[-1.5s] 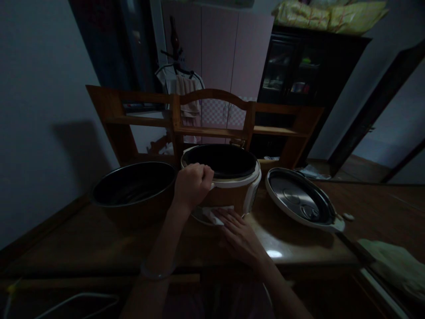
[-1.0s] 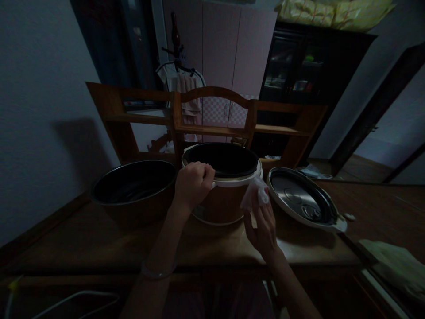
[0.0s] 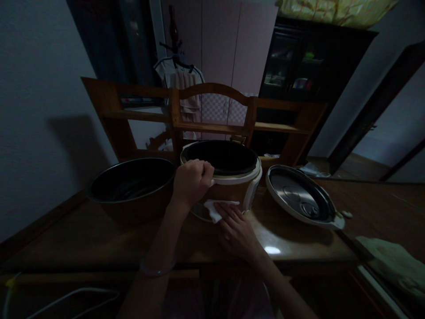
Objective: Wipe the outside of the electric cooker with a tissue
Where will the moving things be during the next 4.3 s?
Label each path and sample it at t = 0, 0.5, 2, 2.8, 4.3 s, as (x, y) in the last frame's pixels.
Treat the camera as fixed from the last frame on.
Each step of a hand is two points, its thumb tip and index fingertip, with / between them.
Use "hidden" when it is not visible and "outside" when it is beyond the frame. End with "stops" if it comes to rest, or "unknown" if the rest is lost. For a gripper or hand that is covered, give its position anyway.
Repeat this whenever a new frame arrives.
white tissue: (219, 209) (214, 217) (207, 217) (237, 197) (221, 215)
right hand: (222, 231)/(212, 219) (224, 236)/(214, 228) (218, 240)/(211, 232) (236, 215)/(226, 203) (232, 236)/(219, 229)

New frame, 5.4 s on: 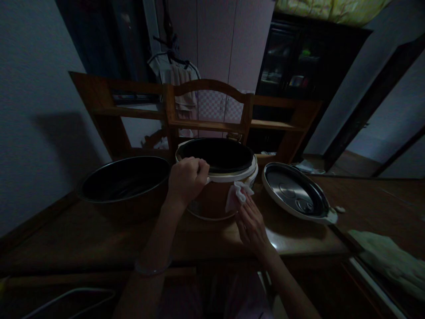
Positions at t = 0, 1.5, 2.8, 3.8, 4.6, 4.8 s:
white tissue: (238, 195) (215, 212) (207, 199) (253, 202) (204, 203) (205, 204)
right hand: (238, 216)/(234, 197) (223, 238)/(211, 227) (208, 219)/(198, 212) (263, 220)/(256, 202) (204, 225)/(197, 214) (206, 228)/(200, 220)

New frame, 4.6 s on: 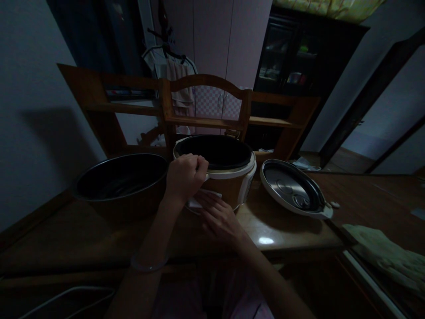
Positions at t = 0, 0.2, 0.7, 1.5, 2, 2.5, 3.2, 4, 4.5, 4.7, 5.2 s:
white tissue: (203, 199) (203, 201) (203, 201) (212, 208) (262, 192) (239, 188) (240, 198) (261, 197) (241, 196) (241, 200) (241, 208)
right hand: (203, 221)/(195, 211) (205, 225)/(198, 216) (204, 225)/(198, 217) (218, 231)/(208, 222) (268, 208)/(263, 189) (229, 209)/(235, 186) (226, 217)/(235, 195) (248, 222)/(260, 197) (232, 217)/(235, 195) (233, 222)/(235, 200) (234, 228)/(235, 205)

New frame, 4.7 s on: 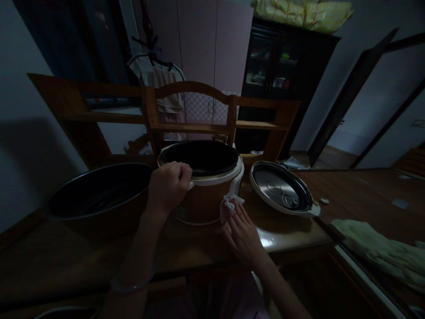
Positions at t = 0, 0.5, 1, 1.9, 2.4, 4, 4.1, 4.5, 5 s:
white tissue: (230, 206) (230, 214) (254, 204) (231, 207) (243, 207) hidden (235, 210) (223, 215) (223, 210)
right hand: (223, 229)/(223, 205) (224, 235)/(223, 211) (254, 225)/(254, 202) (228, 226)/(225, 205) (243, 227)/(241, 206) unknown

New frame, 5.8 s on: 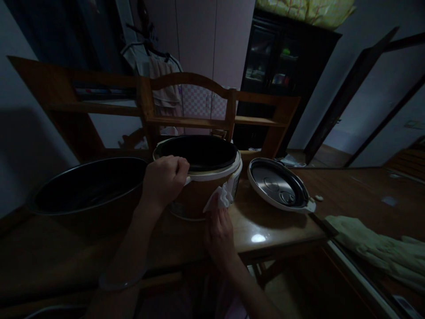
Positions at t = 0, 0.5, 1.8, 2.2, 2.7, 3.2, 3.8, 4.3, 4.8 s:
white tissue: (220, 197) (202, 209) (215, 201) (215, 203) (215, 203) (214, 192) (214, 190) (214, 190) (202, 207)
right hand: (211, 219)/(216, 197) (188, 245)/(196, 210) (204, 226)/(209, 202) (204, 226)/(208, 203) (204, 226)/(209, 202) (203, 215)/(210, 191) (200, 222)/(205, 197) (198, 210)/(210, 186) (195, 233)/(193, 209)

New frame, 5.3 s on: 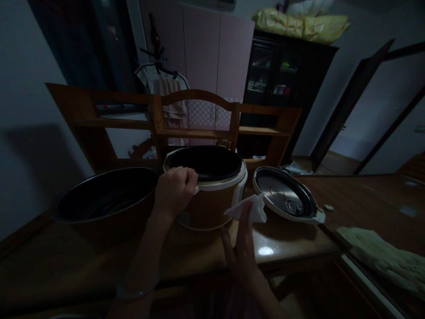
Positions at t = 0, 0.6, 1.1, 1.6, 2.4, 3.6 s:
white tissue: (248, 209) (214, 203) (185, 218) (193, 222) (246, 212) (192, 212)
right hand: (225, 230)/(246, 208) (207, 226)/(206, 203) (186, 241)/(182, 231) (199, 246)/(194, 239) (238, 237)/(242, 214) (189, 240)/(182, 223)

